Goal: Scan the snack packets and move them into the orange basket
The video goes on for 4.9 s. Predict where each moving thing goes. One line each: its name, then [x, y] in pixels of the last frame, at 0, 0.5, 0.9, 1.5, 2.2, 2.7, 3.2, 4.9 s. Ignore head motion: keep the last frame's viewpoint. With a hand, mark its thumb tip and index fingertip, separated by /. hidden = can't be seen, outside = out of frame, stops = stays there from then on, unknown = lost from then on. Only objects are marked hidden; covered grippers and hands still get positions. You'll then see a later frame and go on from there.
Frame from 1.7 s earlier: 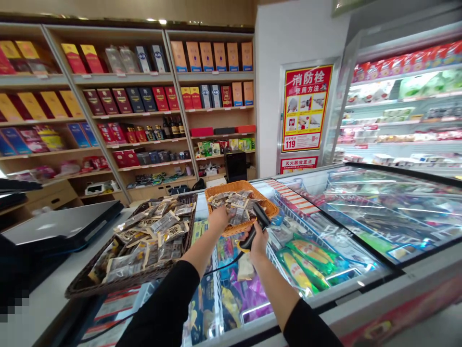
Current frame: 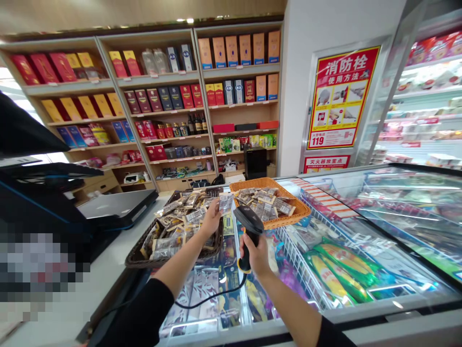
black and yellow barcode scanner: [248, 232] [245, 232] [252, 230] [294, 218] [250, 225] [251, 228] [244, 230] hidden
clear snack packet: [226, 202] [228, 205] [225, 205] [262, 210] hidden hidden hidden hidden
clear snack packet: hidden hidden hidden hidden [191, 214] [212, 203] [221, 207] hidden
left hand: [225, 210]/[224, 200] [226, 212]/[226, 202] [225, 212]/[224, 203] [259, 208]/[259, 205] [199, 219]/[196, 217] [215, 204]/[213, 199] [221, 212]/[222, 206] [207, 230]/[198, 226]
right hand: [243, 234]/[242, 244] [240, 231]/[239, 234] [248, 229]/[247, 236] [295, 215]/[289, 216] [248, 225]/[247, 227] [246, 228]/[248, 234] [240, 236]/[239, 241] unknown

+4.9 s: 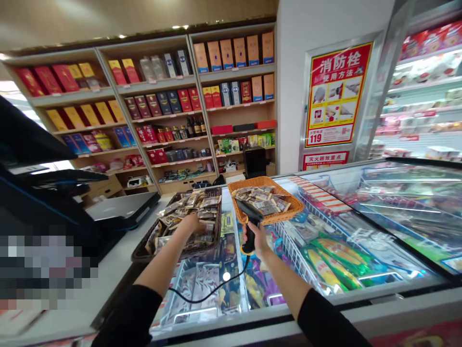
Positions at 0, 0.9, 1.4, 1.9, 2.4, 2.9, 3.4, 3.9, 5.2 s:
black and yellow barcode scanner: hidden [237, 229] [238, 228] [270, 214] [253, 221] [250, 224] [243, 228] [235, 231] [264, 218]
clear snack packet: [205, 227] [211, 202] [212, 202] [243, 204] hidden hidden hidden hidden hidden
clear snack packet: hidden hidden hidden hidden hidden [210, 203] [209, 203] [209, 203] [228, 203]
left hand: [206, 228]/[198, 225] [206, 198]/[205, 199] [208, 200]/[205, 199] [243, 202]/[240, 196] [214, 202]/[216, 195] [211, 207]/[205, 206] [208, 202]/[207, 204] [208, 203]/[206, 202] [228, 203]/[226, 207]

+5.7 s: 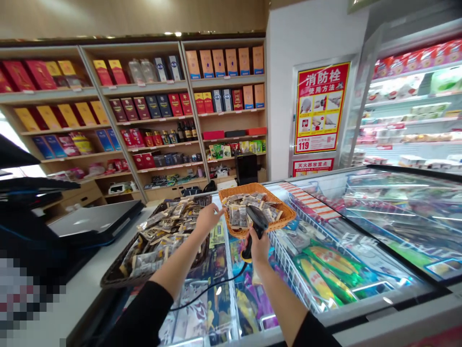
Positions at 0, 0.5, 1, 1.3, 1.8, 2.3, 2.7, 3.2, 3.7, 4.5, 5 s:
black and yellow barcode scanner: [255, 227] [241, 239] [235, 241] [232, 240] [233, 240] [264, 226] [259, 229] [242, 238] [242, 239] [241, 237] [239, 235]
clear snack packet: hidden [187, 237] [212, 211] [211, 213] [211, 213] [246, 218] hidden hidden hidden hidden hidden
clear snack packet: hidden hidden hidden hidden hidden hidden hidden [195, 224] [196, 226] [222, 208] [226, 209]
left hand: [224, 209]/[218, 213] [188, 250]/[180, 248] [210, 212]/[209, 216] [210, 214]/[207, 218] [209, 214]/[209, 216] [246, 217]/[241, 222] [237, 208]/[232, 209] [196, 229]/[191, 225] [198, 231]/[191, 224] [225, 213]/[225, 210] [226, 215]/[228, 215]
right hand: [250, 226]/[250, 232] [235, 241]/[236, 252] [229, 246]/[231, 250] [227, 248]/[230, 251] [228, 245]/[231, 249] [259, 223]/[259, 227] [254, 227]/[254, 233] [237, 238]/[239, 249] [237, 239]/[239, 251] [235, 238]/[236, 251] [234, 239]/[234, 250]

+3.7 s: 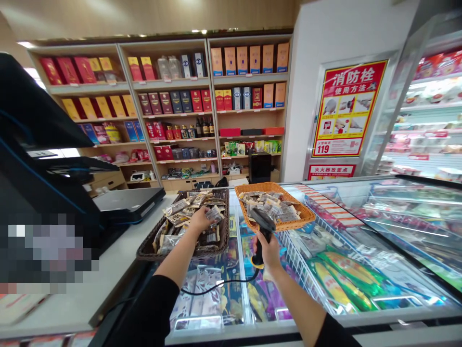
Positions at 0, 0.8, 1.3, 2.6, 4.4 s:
black and yellow barcode scanner: [261, 231] [261, 229] [259, 227] [286, 220] [258, 236]
clear snack packet: [214, 215] [242, 200] [246, 202] [263, 201] hidden
left hand: [217, 219]/[210, 213] [245, 205]/[244, 203] [246, 208]/[246, 208] [263, 196]/[262, 196] [223, 217]/[220, 221]
right hand: [257, 230]/[258, 241] [255, 229]/[255, 241] [255, 229]/[254, 240] [283, 217]/[278, 224] [252, 233]/[253, 235]

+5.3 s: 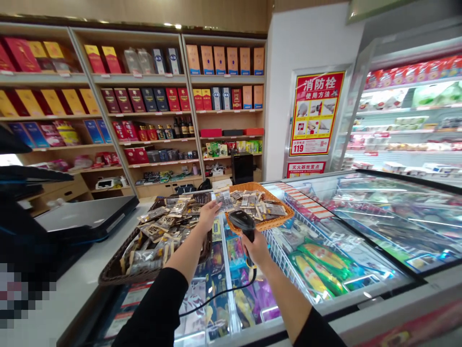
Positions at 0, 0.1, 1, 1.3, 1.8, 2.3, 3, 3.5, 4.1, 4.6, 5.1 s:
black and yellow barcode scanner: [244, 228] [244, 228] [272, 221] [266, 223] [244, 237] [241, 237] [233, 238] [249, 231] [266, 224] [241, 240] [237, 239]
clear snack packet: [224, 200] [224, 200] [244, 214] hidden hidden hidden hidden hidden hidden hidden hidden
clear snack packet: hidden hidden hidden hidden [192, 239] [198, 207] [209, 212] [226, 204] hidden hidden hidden
clear snack packet: hidden hidden hidden hidden hidden hidden hidden hidden hidden [147, 250] [195, 212]
left hand: [223, 203]/[222, 200] [224, 203]/[222, 201] [242, 217]/[243, 212] [219, 210]/[219, 209] [191, 253]/[191, 240] [200, 206]/[195, 205] [211, 210]/[205, 207] [229, 207]/[224, 201] [228, 219]/[227, 216] [148, 265]/[148, 250] [198, 210]/[192, 215]
right hand: [240, 232]/[242, 237] [240, 233]/[242, 236] [270, 217]/[267, 221] [262, 219]/[261, 223] [239, 237]/[240, 240] [236, 238]/[237, 241] [230, 244]/[232, 249] unknown

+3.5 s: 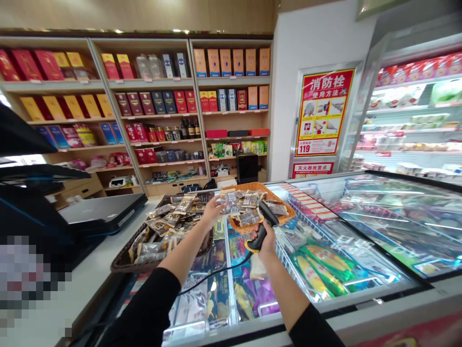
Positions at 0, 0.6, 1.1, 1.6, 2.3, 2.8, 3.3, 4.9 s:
black and yellow barcode scanner: [249, 229] [266, 222] [241, 236] [237, 236] [232, 235] [234, 234] [271, 221] [237, 234]
clear snack packet: hidden hidden [153, 242] [198, 209] [212, 209] [211, 210] [243, 213] hidden
left hand: [230, 205]/[226, 199] [230, 217]/[228, 214] [154, 256]/[155, 243] [201, 207]/[195, 212] [210, 208]/[210, 209] [208, 209]/[209, 209] [244, 214]/[240, 209] [214, 214]/[214, 209]

